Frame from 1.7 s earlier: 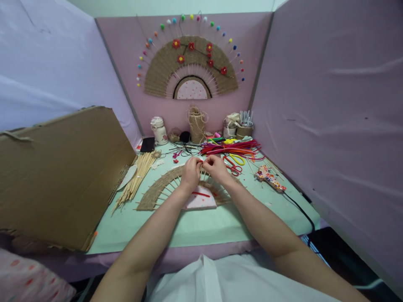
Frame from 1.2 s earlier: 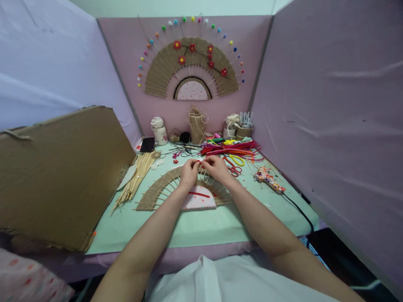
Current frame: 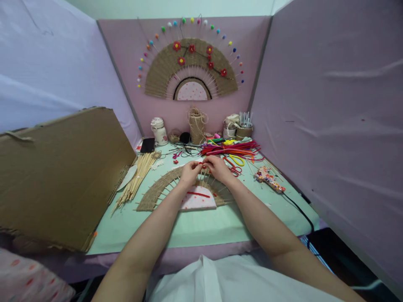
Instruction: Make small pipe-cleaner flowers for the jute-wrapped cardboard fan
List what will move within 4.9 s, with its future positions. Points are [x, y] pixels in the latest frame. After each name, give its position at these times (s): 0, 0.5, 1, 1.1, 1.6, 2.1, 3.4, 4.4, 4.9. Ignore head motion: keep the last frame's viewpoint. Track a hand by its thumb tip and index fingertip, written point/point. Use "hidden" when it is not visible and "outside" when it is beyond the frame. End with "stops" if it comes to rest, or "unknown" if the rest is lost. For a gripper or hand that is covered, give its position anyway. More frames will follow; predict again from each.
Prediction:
left hand: [203, 164]/[202, 167] [199, 165]/[200, 162] [197, 163]/[198, 160] [198, 164]/[199, 161] stops

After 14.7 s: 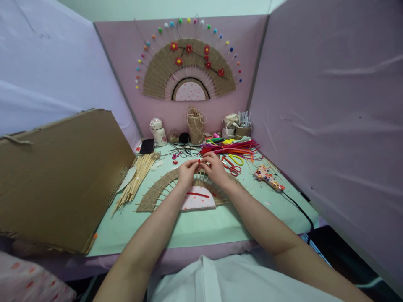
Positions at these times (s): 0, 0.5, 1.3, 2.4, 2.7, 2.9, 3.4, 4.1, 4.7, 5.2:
small red pipe-cleaner flower: [200, 161] [200, 163] [201, 162] [201, 166] [202, 168] [201, 170] [201, 169] [200, 173] [200, 174] [199, 164]
left hand: [201, 162]/[199, 161] [201, 163]/[200, 162] [201, 163]/[200, 162] [202, 166]/[202, 165] [203, 168]/[202, 167] [202, 170]/[201, 169] [199, 170]/[200, 168] [200, 174]/[201, 172] [200, 175]/[202, 173] [200, 164]/[200, 163]
right hand: [201, 162]/[200, 163] [201, 163]/[200, 165] [202, 163]/[202, 165] [204, 163]/[201, 163] [204, 166]/[202, 167] [202, 167]/[200, 169] [202, 166]/[200, 167] [201, 171]/[200, 171] [202, 172]/[201, 173] [203, 164]/[200, 164]

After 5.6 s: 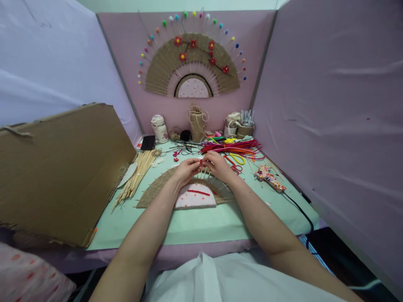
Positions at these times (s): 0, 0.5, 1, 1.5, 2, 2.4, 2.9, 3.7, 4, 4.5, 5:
small red pipe-cleaner flower: [201, 162] [201, 161] [202, 161] [200, 159] [201, 159] [201, 161] [201, 161] [202, 165] [202, 167] [202, 167] [202, 170]
left hand: [203, 163]/[202, 161] [202, 162]/[202, 161] [203, 162]/[201, 161] [201, 160]/[199, 159] [199, 160]/[199, 159] [200, 161]/[199, 159] [201, 161]/[199, 160] [205, 167]/[203, 166] [204, 168]/[203, 167] [201, 171]/[203, 168] [202, 173]/[203, 169]

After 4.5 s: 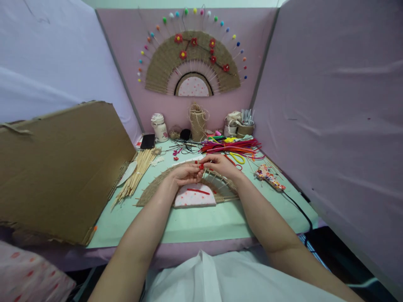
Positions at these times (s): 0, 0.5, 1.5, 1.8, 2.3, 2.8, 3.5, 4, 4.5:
small red pipe-cleaner flower: [201, 166] [202, 169] [200, 158] [201, 159] [202, 160] [200, 161] [200, 162] [199, 158] [200, 156]
left hand: [201, 170]/[203, 167] [201, 172]/[203, 168] [201, 159]/[200, 158] [201, 159]/[200, 158] [202, 159]/[201, 159] [199, 161]/[198, 160] [200, 163]/[199, 162] [200, 158]/[198, 157] [201, 158]/[198, 156]

